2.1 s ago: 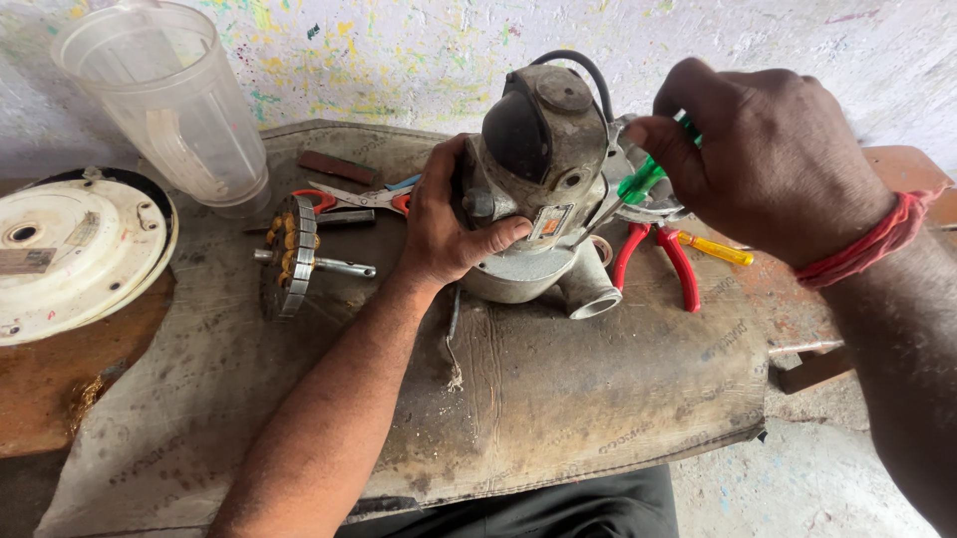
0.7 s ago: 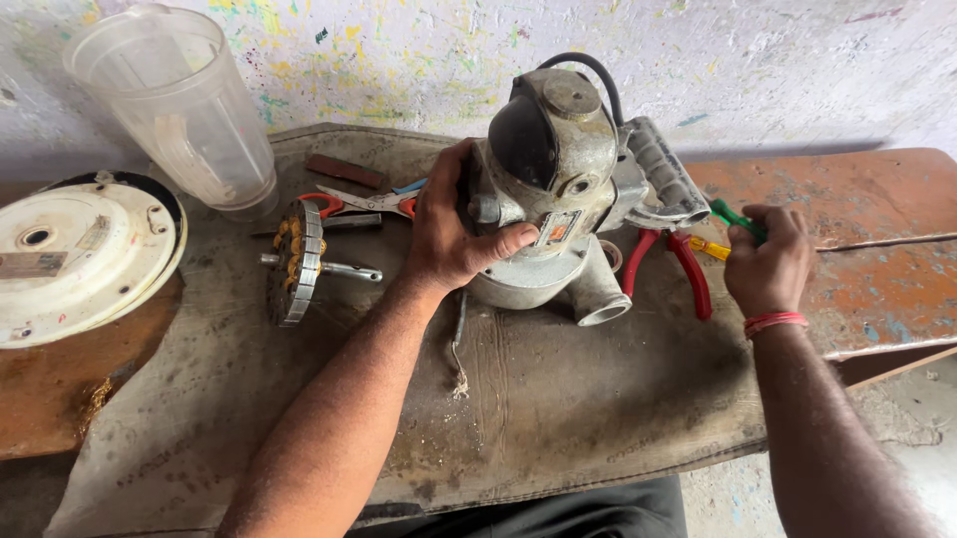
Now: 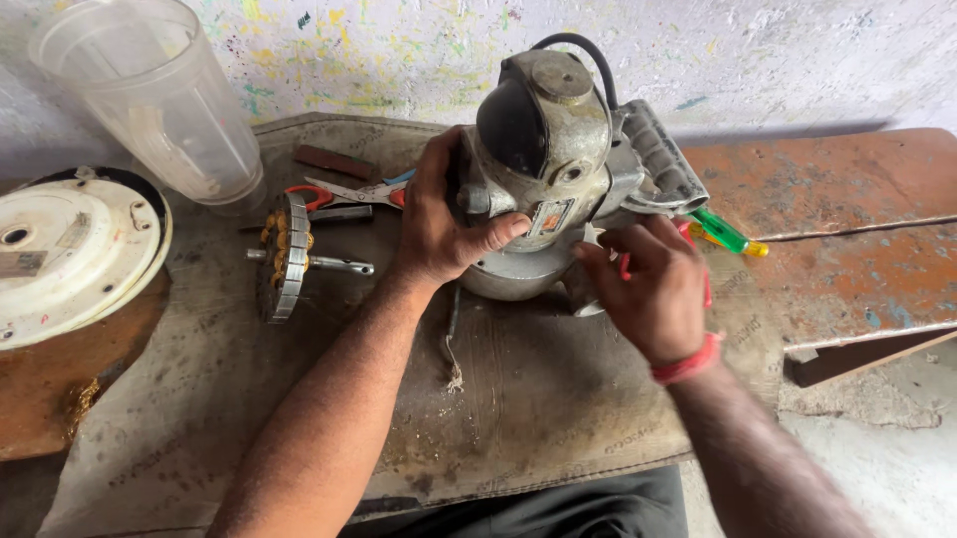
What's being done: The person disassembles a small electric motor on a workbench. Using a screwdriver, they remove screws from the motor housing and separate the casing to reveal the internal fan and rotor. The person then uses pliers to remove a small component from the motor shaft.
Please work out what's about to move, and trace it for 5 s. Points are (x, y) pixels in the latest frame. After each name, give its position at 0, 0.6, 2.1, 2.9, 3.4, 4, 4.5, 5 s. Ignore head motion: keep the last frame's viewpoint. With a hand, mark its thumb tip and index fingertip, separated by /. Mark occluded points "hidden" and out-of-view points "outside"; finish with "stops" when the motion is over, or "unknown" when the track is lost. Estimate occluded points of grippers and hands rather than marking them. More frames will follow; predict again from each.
grey metal electric blower motor: (541, 179) (541, 182) (542, 181) (543, 181) (541, 181) (540, 182) (545, 164) (561, 172)
left hand: (525, 227)/(479, 130) (524, 229)/(477, 130) (522, 230)/(476, 130) (524, 229)/(476, 132) (523, 228)/(476, 131) (522, 230)/(476, 135) (569, 208)/(469, 140) (620, 287)/(526, 208)
right hand: (588, 256)/(609, 252) (581, 246)/(584, 239) (561, 244)/(588, 249) (584, 245)/(589, 242) (572, 241)/(587, 243) (600, 244)/(601, 240) (609, 276)/(610, 271) (647, 160)/(631, 169)

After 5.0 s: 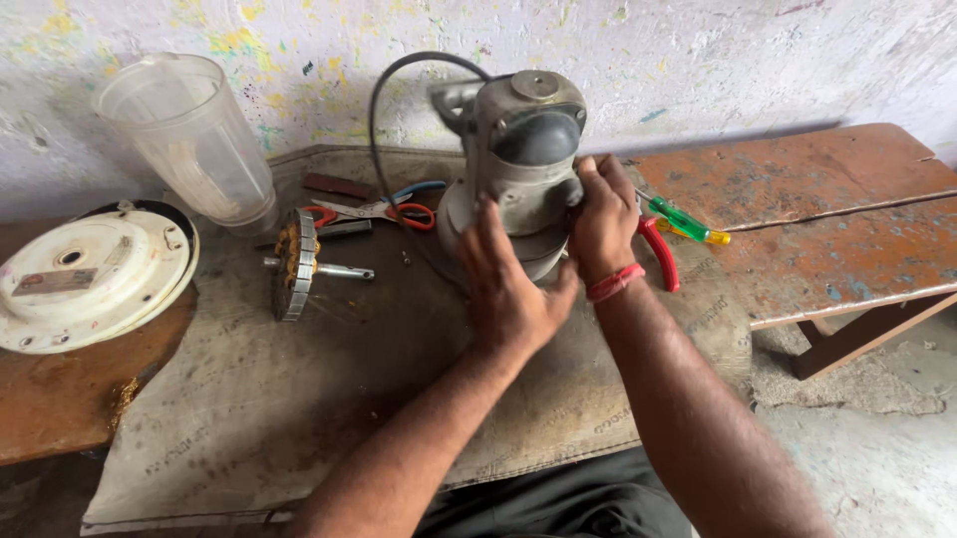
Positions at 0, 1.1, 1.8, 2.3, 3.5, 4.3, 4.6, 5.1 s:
green-handled screwdriver: (671, 215) (671, 215) (671, 215) (668, 209) (584, 182) (571, 181) (567, 180) (547, 197)
left hand: (572, 262)/(483, 198) (418, 176)/(419, 143) (418, 182)/(410, 146) (434, 187)/(401, 144) (533, 270)/(541, 236) (527, 258)/(518, 217) (540, 190)/(527, 120) (533, 184)/(520, 117)
right hand: (588, 159)/(576, 166) (651, 154)/(636, 162) (433, 295)/(425, 275) (673, 217)/(693, 197) (574, 171)/(609, 119) (565, 151)/(571, 129) (595, 104)/(563, 141) (577, 95)/(583, 166)

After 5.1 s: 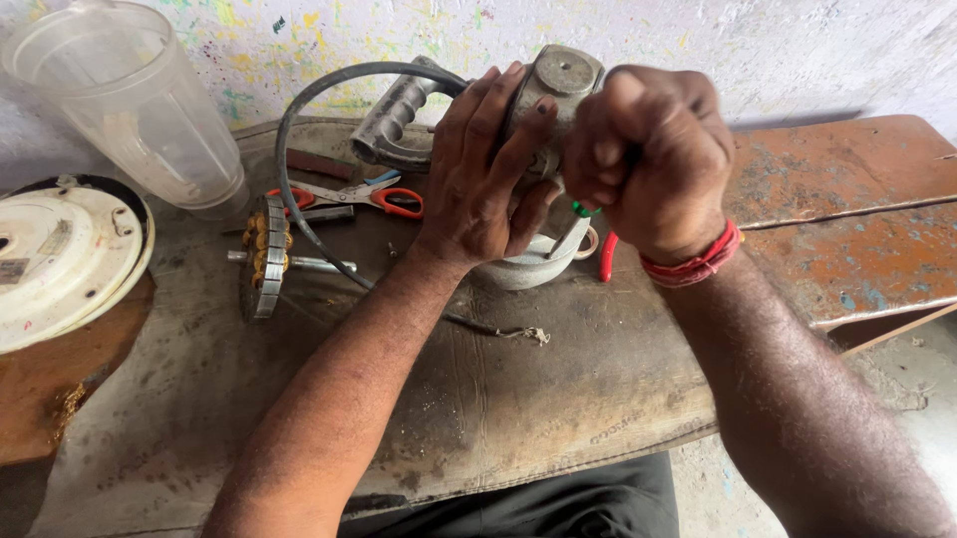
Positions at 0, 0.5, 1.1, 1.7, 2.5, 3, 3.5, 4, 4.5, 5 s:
green-handled screwdriver: (585, 206) (603, 189) (607, 176) (613, 178) (600, 171) (602, 174) (602, 177) (638, 190) (678, 162) (601, 193)
left hand: (559, 180)/(550, 97) (547, 235)/(529, 211) (568, 262)/(545, 248) (571, 255)/(545, 250) (569, 253)/(546, 246) (570, 255)/(547, 246) (570, 256)/(548, 245) (571, 255)/(549, 246) (570, 254)/(563, 243) (572, 249)/(551, 253)
right hand: (638, 77)/(629, 167) (609, 102)/(598, 109) (587, 157)/(608, 104) (603, 150)/(614, 127) (595, 176)/(580, 125) (595, 179)/(589, 136) (584, 177)/(592, 128) (662, 181)/(651, 171) (687, 186)/(697, 150) (602, 224)/(593, 208)

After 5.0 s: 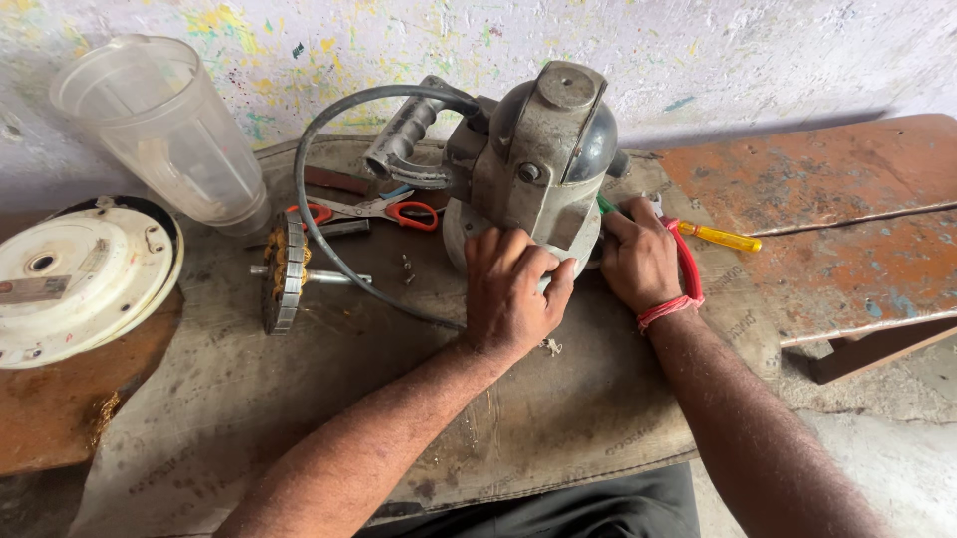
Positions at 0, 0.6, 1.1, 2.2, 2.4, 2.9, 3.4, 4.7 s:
grey metal electric blower motor: (529, 179) (528, 178) (529, 176) (533, 196) (532, 187) (540, 198) (547, 202) (519, 187)
green-handled screwdriver: (606, 206) (606, 207) (602, 205) (609, 198) (610, 194) (619, 193) (622, 185) (543, 208)
left hand: (575, 264)/(553, 268) (578, 263)/(559, 257) (570, 267)/(552, 267) (593, 211)/(606, 42) (599, 195)/(596, 45) (661, 135)/(555, 53) (633, 105)/outside (516, 280)/(502, 255)
right hand: (607, 237)/(598, 221) (610, 238)/(598, 219) (607, 239)/(599, 225) (614, 232)/(603, 215) (619, 230)/(606, 215) (625, 226)/(612, 210) (630, 214)/(619, 198) (534, 211)/(552, 170)

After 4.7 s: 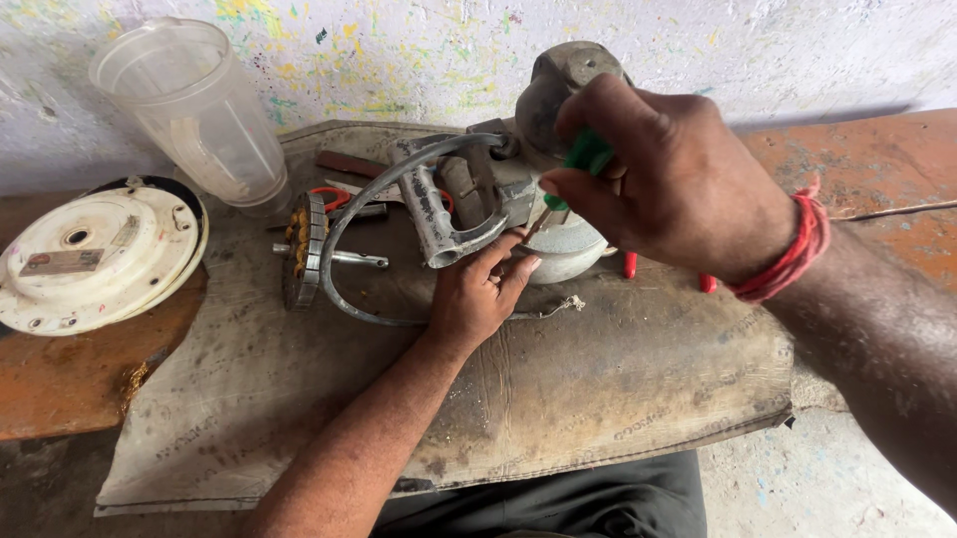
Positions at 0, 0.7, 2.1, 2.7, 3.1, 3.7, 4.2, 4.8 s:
green-handled screwdriver: (570, 179) (567, 175) (530, 177) (547, 174) (547, 177) (550, 163) (547, 165) (552, 187)
right hand: (561, 182)/(580, 141) (550, 183)/(570, 133) (506, 175)/(516, 152) (530, 188)/(530, 169) (535, 184)/(537, 173) (533, 196)/(527, 142) (526, 170)/(553, 129) (538, 157)/(560, 133)

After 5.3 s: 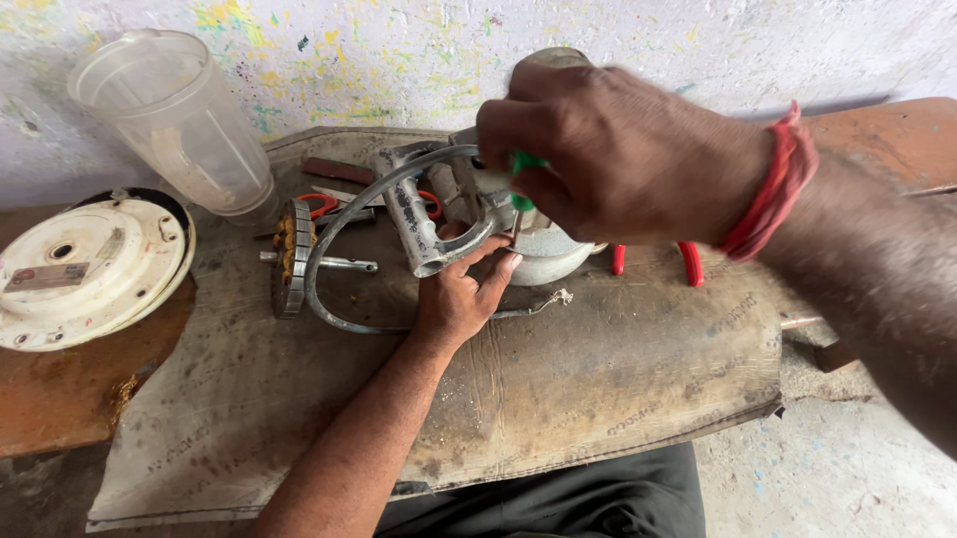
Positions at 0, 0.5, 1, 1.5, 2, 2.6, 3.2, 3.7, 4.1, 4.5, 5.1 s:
grey metal electric blower motor: (523, 185) (524, 185) (522, 184) (526, 170) (538, 172) (542, 173) (542, 173) (542, 173) (549, 171) (560, 144) (507, 174)
green-handled screwdriver: (523, 182) (524, 184) (522, 191) (563, 210) (716, 118) (613, 204) (612, 204) (612, 205) (615, 218) stops
left hand: (517, 258)/(509, 242) (516, 259)/(506, 242) (516, 260)/(506, 244) (517, 256)/(507, 241) (517, 252)/(511, 239) (511, 255)/(512, 245) (518, 257)/(510, 255) (449, 284)/(425, 279) (445, 207)/(414, 166) (504, 178)/(472, 168) (499, 81)/(498, 47)
right hand: (519, 179)/(507, 166) (516, 183)/(499, 182) (546, 197)/(506, 181) (578, 203)/(549, 235) (722, 167)/(743, 108) (619, 232)/(608, 218) (614, 234)/(608, 220) (614, 235)/(607, 218) (593, 265)/(614, 181) (598, 249)/(619, 177) (559, 265)/(573, 212)

